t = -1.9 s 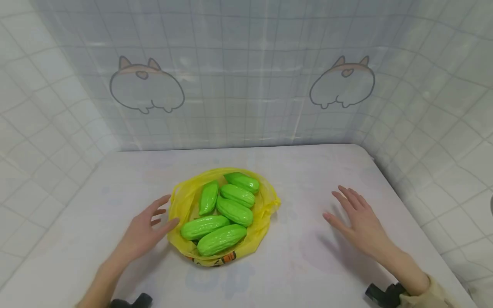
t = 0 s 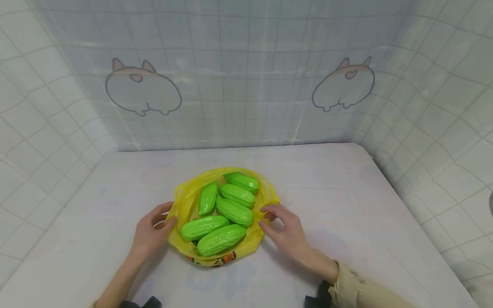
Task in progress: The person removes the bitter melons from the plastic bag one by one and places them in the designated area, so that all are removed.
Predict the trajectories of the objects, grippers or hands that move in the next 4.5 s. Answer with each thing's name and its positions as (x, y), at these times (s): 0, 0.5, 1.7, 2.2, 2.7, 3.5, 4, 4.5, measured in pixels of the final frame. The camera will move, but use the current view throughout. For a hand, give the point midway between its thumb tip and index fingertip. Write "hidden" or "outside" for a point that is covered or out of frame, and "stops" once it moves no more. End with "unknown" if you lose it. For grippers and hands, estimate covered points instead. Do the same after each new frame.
green bitter melon: (235, 211) (235, 211) (240, 211) (249, 210) (260, 210) (285, 203) (301, 195) (306, 189)
right hand: (254, 220) (241, 220) (249, 216) (262, 213) (276, 211) (299, 203) (316, 196) (321, 190)

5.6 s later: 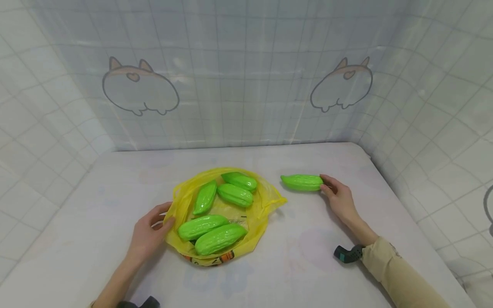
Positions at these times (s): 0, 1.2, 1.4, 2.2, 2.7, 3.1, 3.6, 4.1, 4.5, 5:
right hand: (316, 181) (317, 183) (320, 184) (322, 180) (302, 185) (281, 186) (258, 192) (246, 196) (241, 199) (240, 200)

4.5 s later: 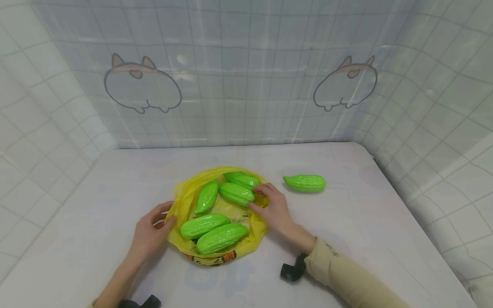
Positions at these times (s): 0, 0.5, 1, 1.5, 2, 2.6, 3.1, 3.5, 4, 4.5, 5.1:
green bitter melon: (237, 194) (237, 194) (236, 194) (237, 193) (238, 194) (242, 195) (251, 194) (260, 192) (269, 193) (279, 193) (289, 192)
right hand: (243, 198) (242, 199) (241, 200) (243, 198) (245, 197) (252, 197) (262, 195) (271, 195) (281, 195) (292, 196) (302, 195)

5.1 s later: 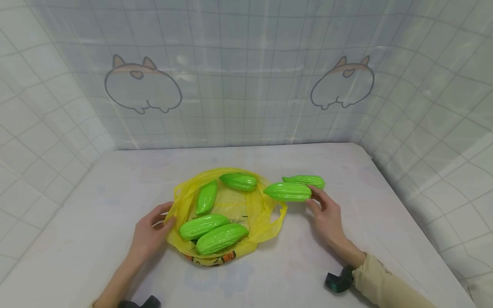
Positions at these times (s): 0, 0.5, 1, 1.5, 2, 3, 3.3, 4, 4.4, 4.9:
green bitter melon: (288, 192) (297, 191) (305, 192) (307, 194) stops
right hand: (301, 194) (312, 194) (320, 195) (323, 196) (320, 198) stops

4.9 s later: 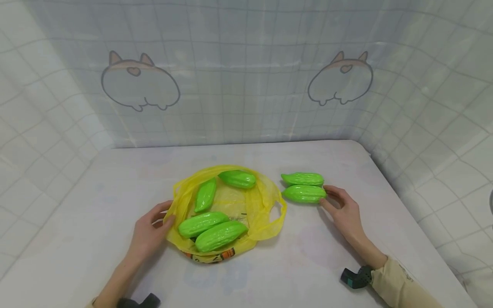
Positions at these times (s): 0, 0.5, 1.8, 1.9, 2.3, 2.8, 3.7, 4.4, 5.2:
right hand: (317, 194) (324, 190) (286, 202) (284, 201) (275, 200) (265, 198) (248, 188) (244, 183) (243, 182)

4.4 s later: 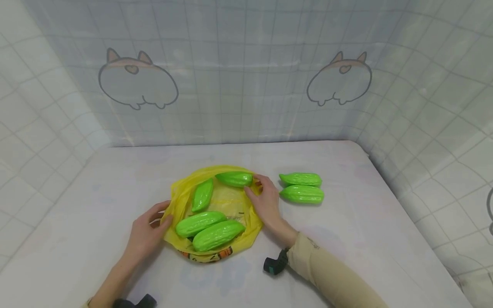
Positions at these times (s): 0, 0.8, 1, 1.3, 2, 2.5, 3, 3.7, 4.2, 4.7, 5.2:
green bitter melon: (235, 179) (235, 179) (234, 179) (234, 179) (233, 179) (233, 180) (234, 181) (239, 184) (248, 187) (260, 189) (272, 190)
right hand: (242, 182) (241, 182) (241, 182) (241, 182) (238, 182) (240, 183) (244, 184) (250, 189) (259, 193) (272, 196) (285, 198)

